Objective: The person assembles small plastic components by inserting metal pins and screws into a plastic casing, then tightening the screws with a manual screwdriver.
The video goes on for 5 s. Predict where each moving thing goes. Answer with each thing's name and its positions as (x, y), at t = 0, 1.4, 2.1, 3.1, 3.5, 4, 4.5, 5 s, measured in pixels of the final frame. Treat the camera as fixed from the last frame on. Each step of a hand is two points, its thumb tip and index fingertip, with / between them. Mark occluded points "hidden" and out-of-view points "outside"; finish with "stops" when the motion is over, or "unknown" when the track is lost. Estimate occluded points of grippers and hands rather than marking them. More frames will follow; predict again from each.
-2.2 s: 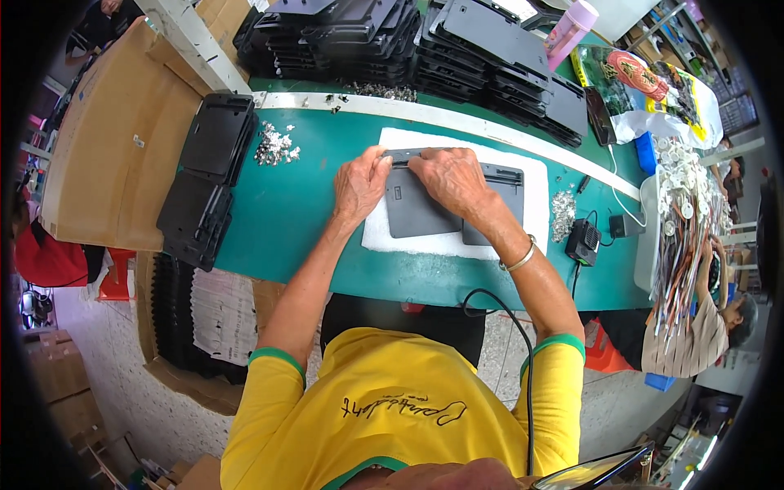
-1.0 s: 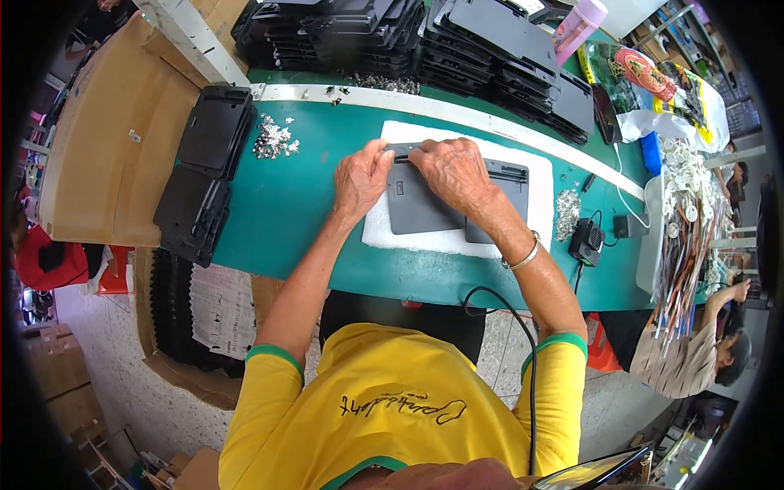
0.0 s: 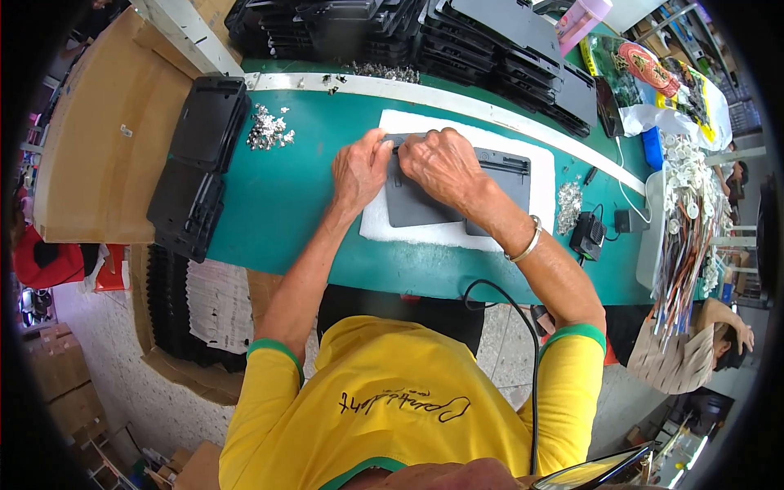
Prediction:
dark grey plastic casing plate: (423, 184) (420, 174) (420, 172) (423, 153) (427, 170) (428, 179) (424, 180) (425, 174)
thin metal hand tool: hidden (535, 189) (532, 183) (531, 192) (539, 188) (432, 158) (424, 150) (410, 146)
left hand: (389, 144)/(383, 137) (380, 140)/(381, 129) (384, 144)/(381, 129) (376, 134)/(368, 135) (398, 156)/(379, 145) (404, 165)/(390, 137) (396, 159)/(388, 147) (390, 153)/(384, 131)
right hand: (418, 156)/(425, 161) (534, 199)/(538, 191) (532, 197)/(535, 190) (529, 198)/(537, 193) (535, 201)/(541, 194) (447, 177)/(440, 160) (442, 173)/(436, 155) (428, 165)/(426, 157)

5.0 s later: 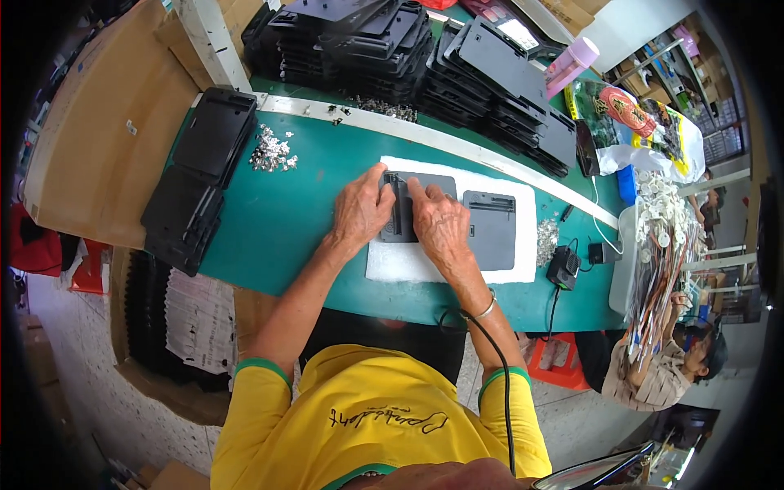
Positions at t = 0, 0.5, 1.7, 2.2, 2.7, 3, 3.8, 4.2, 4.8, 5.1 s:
thin metal hand tool: (404, 181) (402, 180) hidden (392, 181) (391, 180) (392, 180) (395, 179) (405, 182) (422, 188) (431, 191)
right hand: (420, 200)/(419, 193) (417, 200)/(418, 191) (411, 192)/(417, 192) (407, 197)/(410, 190) (405, 198)/(409, 194) (403, 197)/(407, 200) (411, 196)/(413, 193) (404, 196)/(408, 196) (409, 192)/(412, 190) (443, 205)/(440, 195)

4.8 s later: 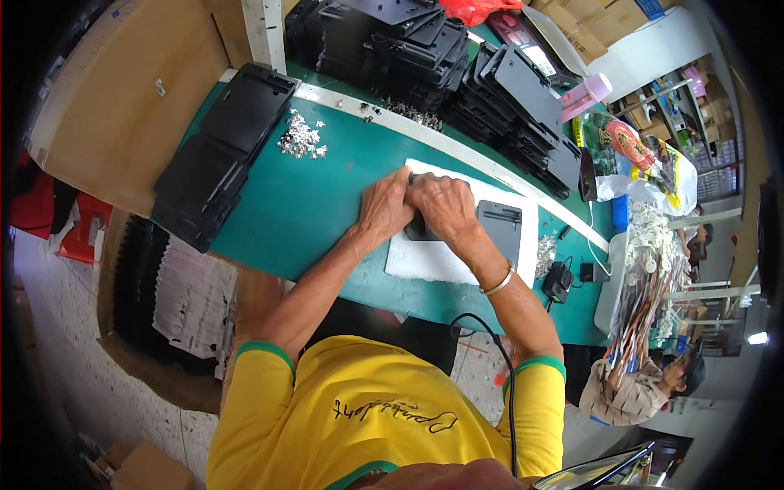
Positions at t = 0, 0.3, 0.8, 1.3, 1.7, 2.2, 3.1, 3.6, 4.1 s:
dark grey plastic casing plate: (437, 209) (432, 207) (431, 206) (414, 197) (422, 195) stops
dark grey plastic casing plate: (499, 236) (499, 236) (499, 236) (479, 223) (476, 221) (476, 224) (493, 237) stops
thin metal hand tool: (439, 193) (447, 197) (456, 204) hidden hidden hidden hidden (480, 214) (479, 213)
white foam pad: (464, 225) (464, 225) (464, 225) (450, 222) stops
left hand: (413, 191)/(406, 179) (406, 186)/(400, 169) (399, 187)/(397, 171) (378, 175)/(376, 161) (403, 174)/(398, 146) (470, 201)/(475, 177) (470, 236)/(453, 224) (470, 224)/(462, 193) (472, 224)/(463, 202)
right hand: (425, 195)/(427, 194) (457, 211)/(454, 201) (463, 220)/(463, 209) (491, 230)/(513, 221) (503, 236)/(511, 227) (496, 239)/(508, 234) (515, 227)/(524, 220) (488, 232)/(489, 218) (483, 231)/(487, 226)

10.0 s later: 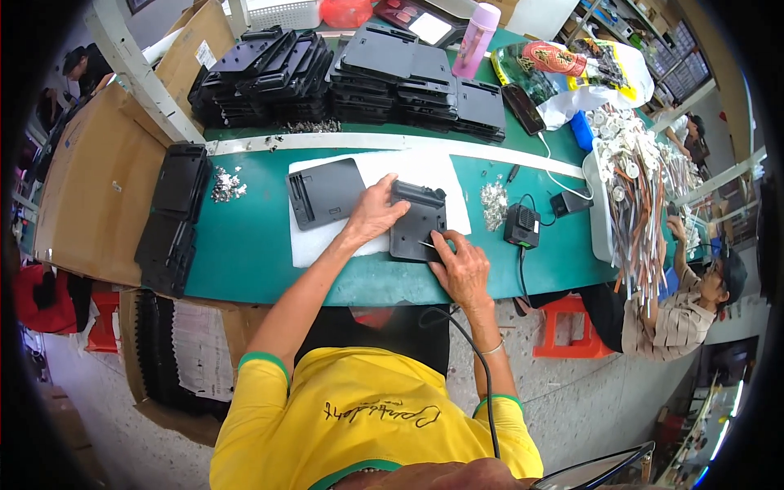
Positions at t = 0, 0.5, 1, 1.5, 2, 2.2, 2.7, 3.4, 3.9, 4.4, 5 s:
dark grey plastic casing plate: (327, 192) (327, 192) (327, 192) (327, 192) (327, 192) (327, 192) (327, 192) (327, 192) (327, 192) (332, 190) (344, 187)
thin metal hand tool: (428, 245) (478, 222) (449, 199) (441, 194) (450, 198) (440, 192) (425, 192) (392, 191) (413, 188) (382, 201) hidden
left hand: (408, 205)/(397, 177) (411, 209)/(403, 182) (412, 208)/(412, 188) (413, 207)/(413, 190) (413, 208)/(413, 190) (412, 208)/(412, 190) (407, 206)/(409, 182) (403, 204)/(398, 181) (407, 211)/(396, 177) (309, 202)/(286, 192) (312, 174)/(311, 157)
right hand: (434, 262)/(436, 238) (491, 207)/(481, 204) (489, 167)/(465, 190) (457, 167)/(447, 195) (516, 169)/(490, 189) (503, 165)/(477, 182) (458, 159)/(440, 183) (395, 147)/(396, 177) (453, 137)/(438, 167) (410, 162)/(392, 174) (435, 177)/(417, 192)

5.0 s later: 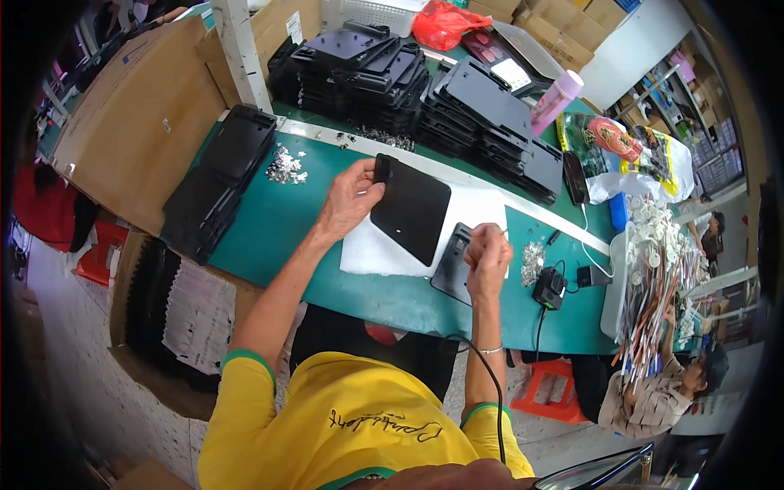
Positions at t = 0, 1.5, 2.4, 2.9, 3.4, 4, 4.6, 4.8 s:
dark grey plastic casing plate: (409, 208) (402, 244) (401, 240) (398, 241) (400, 240) (403, 243) (403, 233) (388, 230)
thin metal hand tool: hidden hidden (445, 213) (410, 202) (397, 198) hidden hidden hidden
left hand: (383, 186)/(385, 170) (402, 221)/(408, 203) (396, 218)/(402, 198) (388, 217)/(391, 201) (384, 214)/(388, 180) (384, 212)/(380, 190) (387, 207)/(387, 192) (371, 196)/(371, 186)
right hand: (498, 226)/(476, 234) (446, 174)/(426, 202) (505, 178)/(475, 202) (467, 167)/(438, 189) (419, 152)/(402, 184) (362, 160)/(366, 191) (482, 239)/(472, 253) (431, 277)/(449, 259)

